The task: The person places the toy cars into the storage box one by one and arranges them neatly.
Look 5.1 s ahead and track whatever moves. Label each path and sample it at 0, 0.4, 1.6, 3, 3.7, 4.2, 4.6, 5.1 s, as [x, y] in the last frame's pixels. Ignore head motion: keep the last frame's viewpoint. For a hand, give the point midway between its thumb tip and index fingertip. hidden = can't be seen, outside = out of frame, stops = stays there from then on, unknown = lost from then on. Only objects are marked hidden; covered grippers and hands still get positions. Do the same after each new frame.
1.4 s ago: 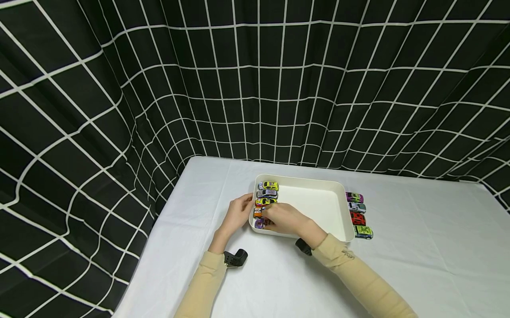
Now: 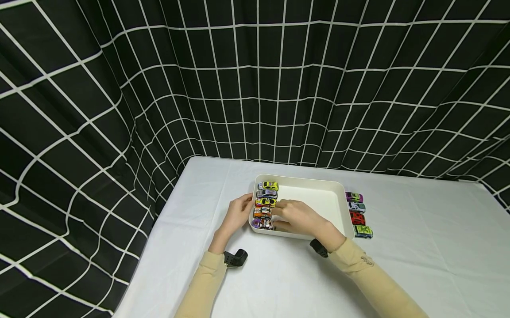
lime green and blue toy car: [362, 231] [362, 231] [362, 231] [363, 231] [367, 228] [364, 219] [356, 210] [344, 207]
right hand: [278, 221] [305, 222] [366, 229] [372, 233] [380, 231] [379, 224] [370, 217] [356, 211]

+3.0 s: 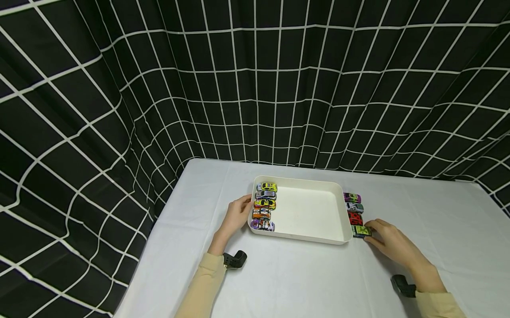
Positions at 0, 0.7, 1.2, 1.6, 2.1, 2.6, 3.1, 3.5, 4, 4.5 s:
lime green and blue toy car: [361, 231] [365, 228] [362, 219] [354, 210] [342, 207] [325, 201] [315, 197] [310, 196] [304, 194] [297, 193]
right hand: [370, 233] [378, 231] [377, 223] [367, 217] [354, 211] [337, 205] [327, 201] [322, 199] [316, 196] [309, 195]

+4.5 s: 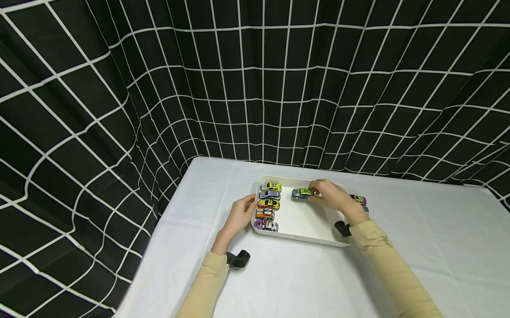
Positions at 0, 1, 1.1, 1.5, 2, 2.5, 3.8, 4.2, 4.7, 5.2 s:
right hand: [314, 196] [307, 193] [307, 192] [306, 192] [306, 192] [307, 193] [331, 194] [347, 201] [364, 211] [363, 219]

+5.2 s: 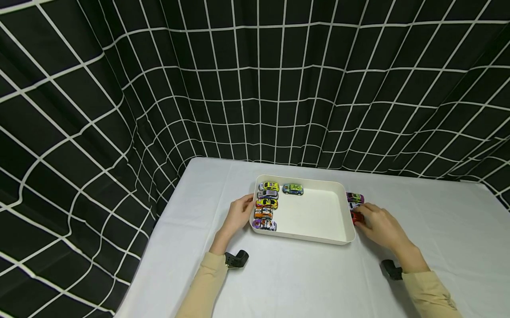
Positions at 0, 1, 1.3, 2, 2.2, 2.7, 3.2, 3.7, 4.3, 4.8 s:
red toy car: [358, 217] [358, 218] [359, 218] [361, 215] [361, 212] [357, 206] [343, 203] [332, 200] [319, 200] [310, 198]
right hand: [360, 217] [360, 219] [361, 219] [367, 215] [368, 214] [363, 207] [350, 203] [338, 200] [325, 200] [317, 199]

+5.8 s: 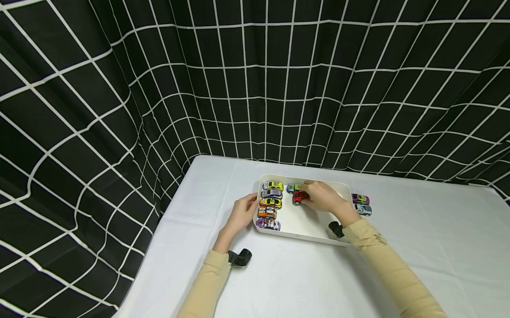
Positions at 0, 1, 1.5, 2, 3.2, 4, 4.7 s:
right hand: [306, 199] [300, 199] [300, 199] [300, 197] [347, 199] [368, 207] [367, 210]

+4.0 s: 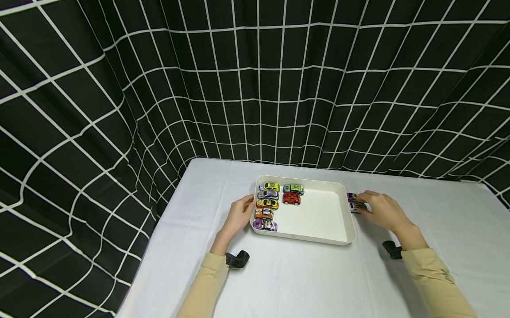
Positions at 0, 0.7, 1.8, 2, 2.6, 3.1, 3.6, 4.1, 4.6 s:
white and dark teal toy car: [358, 208] [358, 208] [359, 208] [359, 207] [361, 201] [359, 198] [348, 197] [335, 197] [323, 198]
right hand: [363, 206] [362, 208] [363, 209] [365, 208] [369, 204] [366, 200] [355, 200] [343, 199] [332, 201]

